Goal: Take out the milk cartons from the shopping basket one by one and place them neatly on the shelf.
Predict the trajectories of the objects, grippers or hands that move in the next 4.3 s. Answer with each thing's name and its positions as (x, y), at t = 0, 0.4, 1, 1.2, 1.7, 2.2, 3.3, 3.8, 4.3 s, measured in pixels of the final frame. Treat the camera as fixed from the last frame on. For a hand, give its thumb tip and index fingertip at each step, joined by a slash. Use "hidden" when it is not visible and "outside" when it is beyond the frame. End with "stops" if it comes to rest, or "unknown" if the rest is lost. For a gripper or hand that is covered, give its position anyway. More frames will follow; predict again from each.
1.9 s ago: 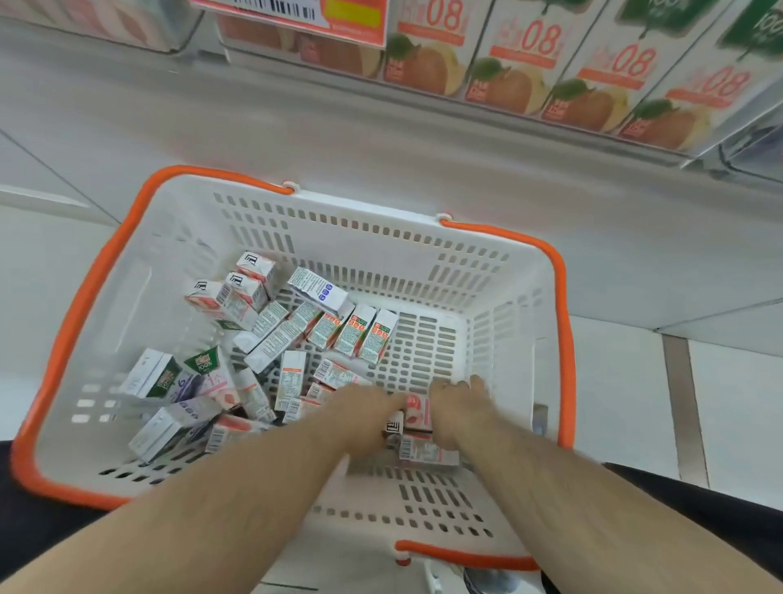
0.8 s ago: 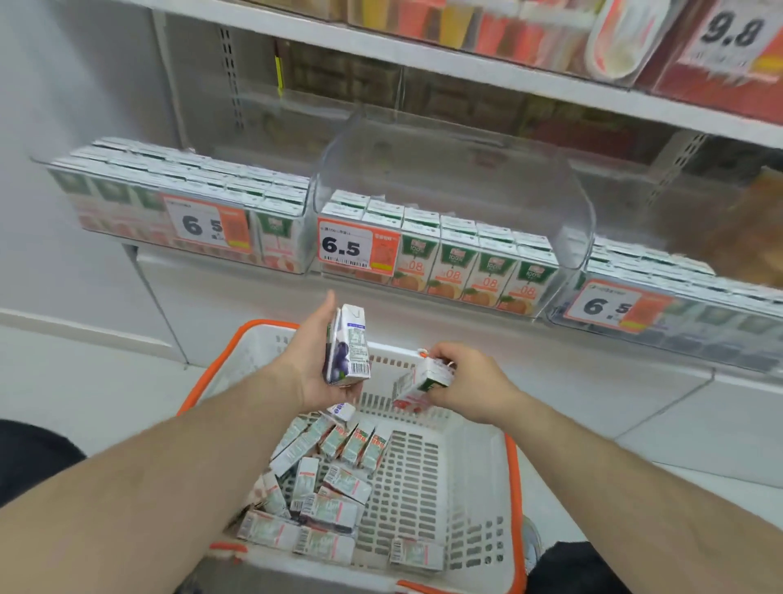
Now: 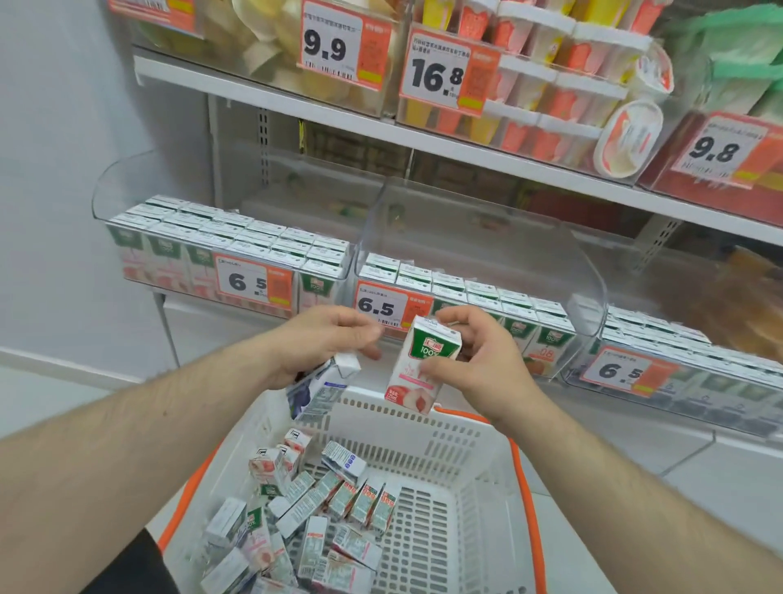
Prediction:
pink peach juice carton: (422, 365) (368, 299) (305, 220) (289, 211) (228, 166) (179, 193) (188, 195) stops
purple grape juice carton: (321, 387) (286, 356) (233, 308) (223, 299) (179, 296) (192, 295) (221, 289) (341, 320) (476, 340)
left hand: (384, 335)/(386, 332) (379, 330)/(379, 286) (276, 247)/(272, 224) (252, 233)/(244, 212) (164, 220)/(150, 243) (172, 233)/(151, 249) (196, 228)/(204, 235) (321, 258)/(334, 277) (477, 355)/(473, 328)
right hand: (420, 371)/(432, 324) (376, 329)/(374, 264) (314, 212)/(305, 220) (303, 202)/(294, 210) (221, 153)/(234, 158) (182, 205)/(192, 216) (217, 180)/(218, 197) (329, 321)/(347, 301) (472, 322)/(443, 329)

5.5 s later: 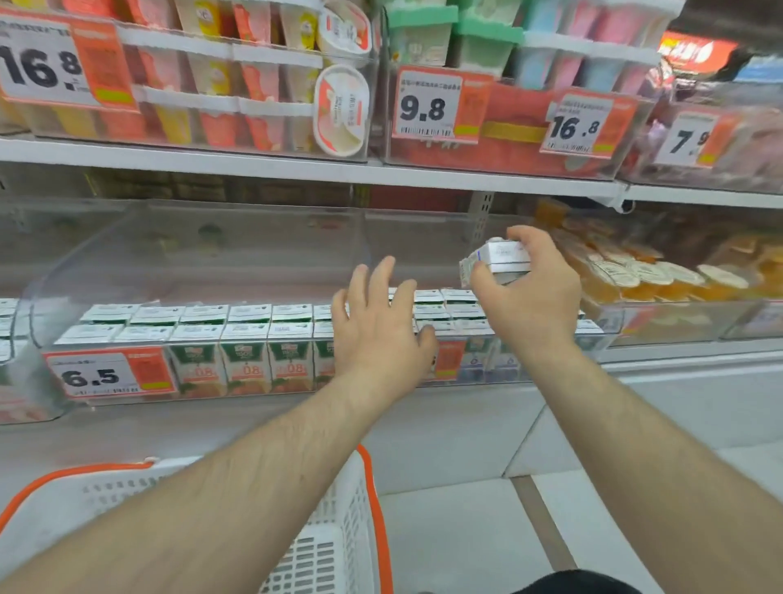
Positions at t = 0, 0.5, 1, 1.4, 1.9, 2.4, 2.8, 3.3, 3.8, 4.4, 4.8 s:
purple grape juice carton: (495, 263) (517, 282) hidden hidden hidden hidden hidden hidden hidden hidden hidden
pink peach juice carton: hidden hidden hidden hidden hidden outside outside outside (217, 493) (35, 454) outside
pink peach juice carton: hidden hidden hidden hidden hidden outside outside outside (90, 495) outside outside
left hand: (425, 324)/(411, 281) (415, 329)/(396, 315) (417, 319)/(399, 289) (420, 343)/(407, 286) (304, 448)/(315, 395) outside outside outside (100, 504)/(133, 473) outside/(13, 431) outside
right hand: (480, 258)/(507, 226) (503, 284)/(518, 271) (485, 278)/(509, 288) (440, 313)/(477, 303) (317, 416)/(320, 396) outside outside outside (253, 508)/(221, 492) (97, 449)/(91, 362) outside

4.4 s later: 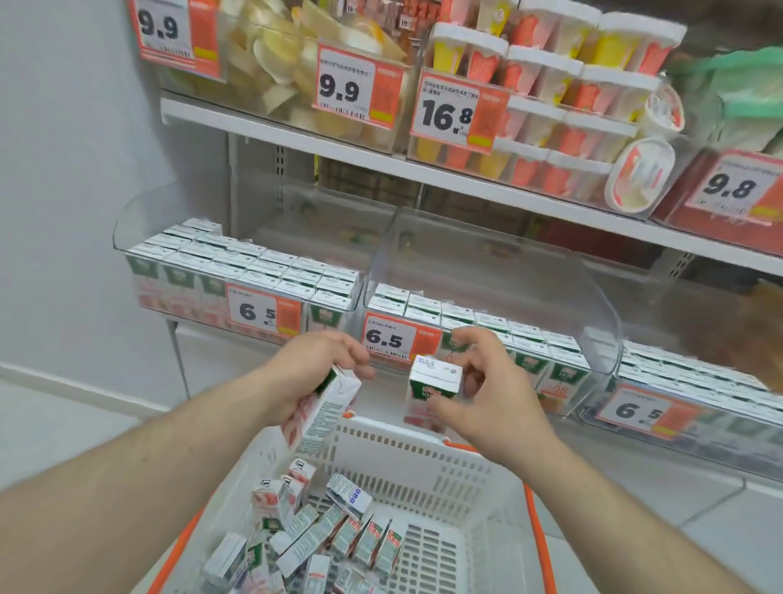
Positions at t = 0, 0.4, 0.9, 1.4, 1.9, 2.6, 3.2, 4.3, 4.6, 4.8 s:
pink peach juice carton: (433, 389) (352, 340) (323, 296) (264, 246) (264, 201) (234, 233) stops
pink peach juice carton: (322, 410) (297, 390) (265, 363) (232, 335) (180, 315) (194, 326) (197, 308) (274, 209) (282, 231) (262, 239)
left hand: (349, 369)/(365, 364) (371, 356)/(379, 302) (317, 320)/(320, 281) (262, 264)/(279, 271) (189, 251)/(195, 267) (209, 263)/(209, 268) (170, 237)/(193, 256) (219, 264)/(161, 253) (227, 270)/(179, 242) (230, 268)/(195, 242)
right hand: (430, 397)/(448, 334) (360, 357)/(368, 274) (347, 328)/(356, 276) (282, 214)/(291, 246) (275, 204)/(276, 197) (238, 236)/(241, 244) (234, 223)/(262, 226) (274, 220)/(276, 197) (276, 239)/(290, 221) (274, 248)/(273, 248)

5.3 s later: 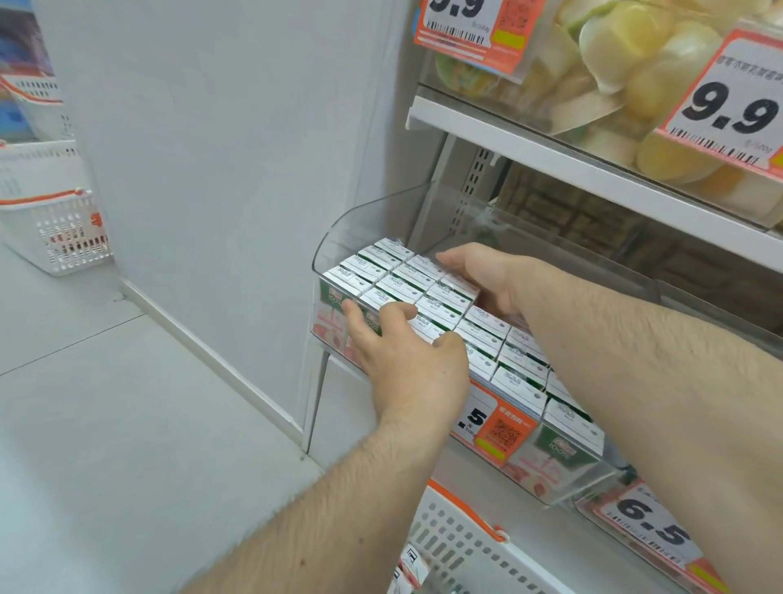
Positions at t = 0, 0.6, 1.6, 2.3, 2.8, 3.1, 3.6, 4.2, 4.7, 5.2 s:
left hand: (439, 332)/(419, 306) (456, 342)/(430, 297) outside outside outside/(499, 590) outside/(588, 591) outside outside outside (671, 495)/(657, 396)
right hand: (435, 260)/(430, 288) (491, 266)/(504, 286) outside outside outside outside outside outside outside outside

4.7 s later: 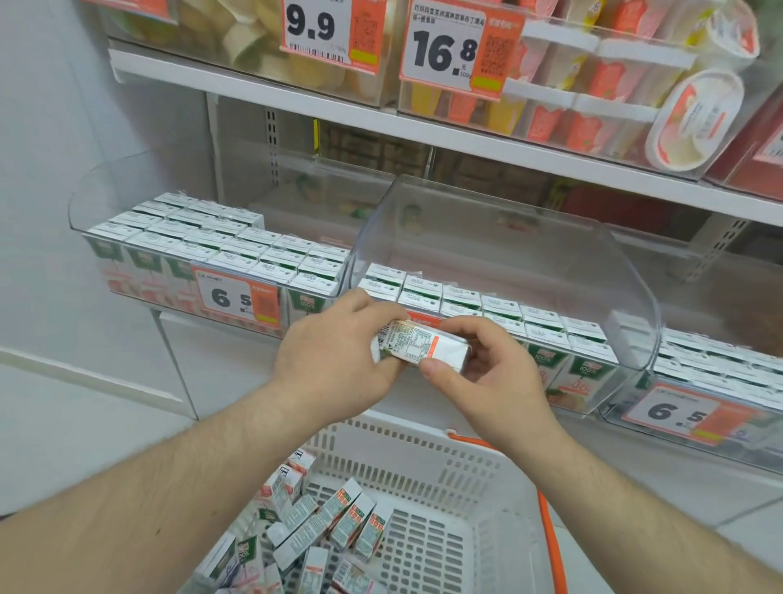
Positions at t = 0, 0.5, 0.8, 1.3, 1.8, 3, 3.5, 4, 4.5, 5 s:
orange and green apple juice carton: (425, 345) (438, 238) (405, 242) (395, 263) stops
purple grape juice carton: hidden hidden hidden hidden (330, 323) (335, 269) (304, 186) (351, 193) (574, 316) outside
left hand: (413, 347)/(412, 305) (354, 299)/(342, 241) (357, 300)/(342, 232) (363, 307)/(347, 228) (322, 255)/(319, 254) (333, 290)/(322, 253) (242, 256)/(177, 225) (338, 251)/(294, 190) (593, 366)/(561, 296) outside
right hand: (422, 366)/(433, 326) (452, 231)/(455, 223) (396, 239)/(409, 238) (393, 262)/(391, 273) (392, 203)/(390, 225) (297, 284)/(306, 259) (295, 183)/(303, 184) (352, 179)/(357, 195) (602, 260)/(581, 286) outside

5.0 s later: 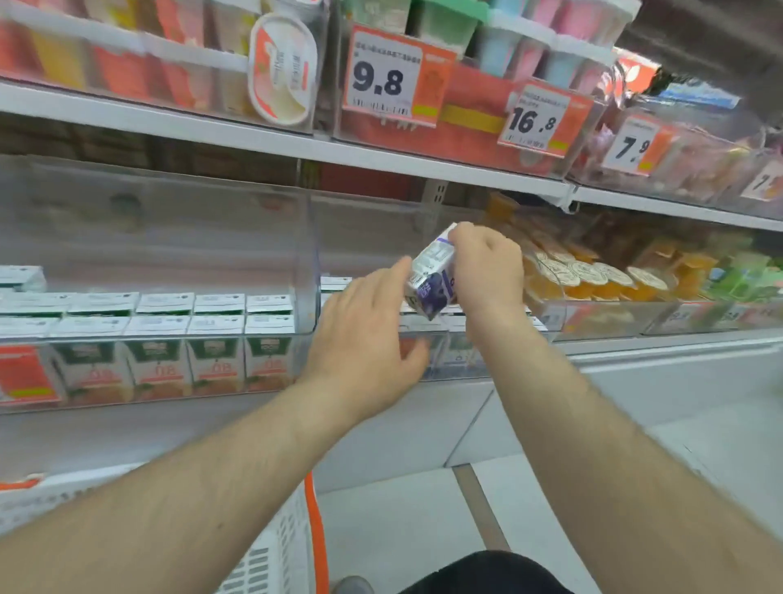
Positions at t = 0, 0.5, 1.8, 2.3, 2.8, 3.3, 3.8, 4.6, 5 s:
purple grape juice carton: (434, 272) (502, 265) hidden hidden hidden hidden hidden hidden hidden
orange and green apple juice carton: hidden hidden hidden outside outside outside (123, 556) (38, 443) outside
left hand: (420, 335)/(401, 256) (408, 337)/(409, 306) (289, 435)/(292, 397) outside outside outside outside outside (30, 496)/(40, 413)
right hand: (455, 238)/(445, 261) (502, 250)/(510, 230) (298, 417)/(305, 424) (152, 568)/(154, 572) outside/(163, 554) outside/(166, 569) (145, 565)/(120, 520) (64, 464)/(34, 387) outside

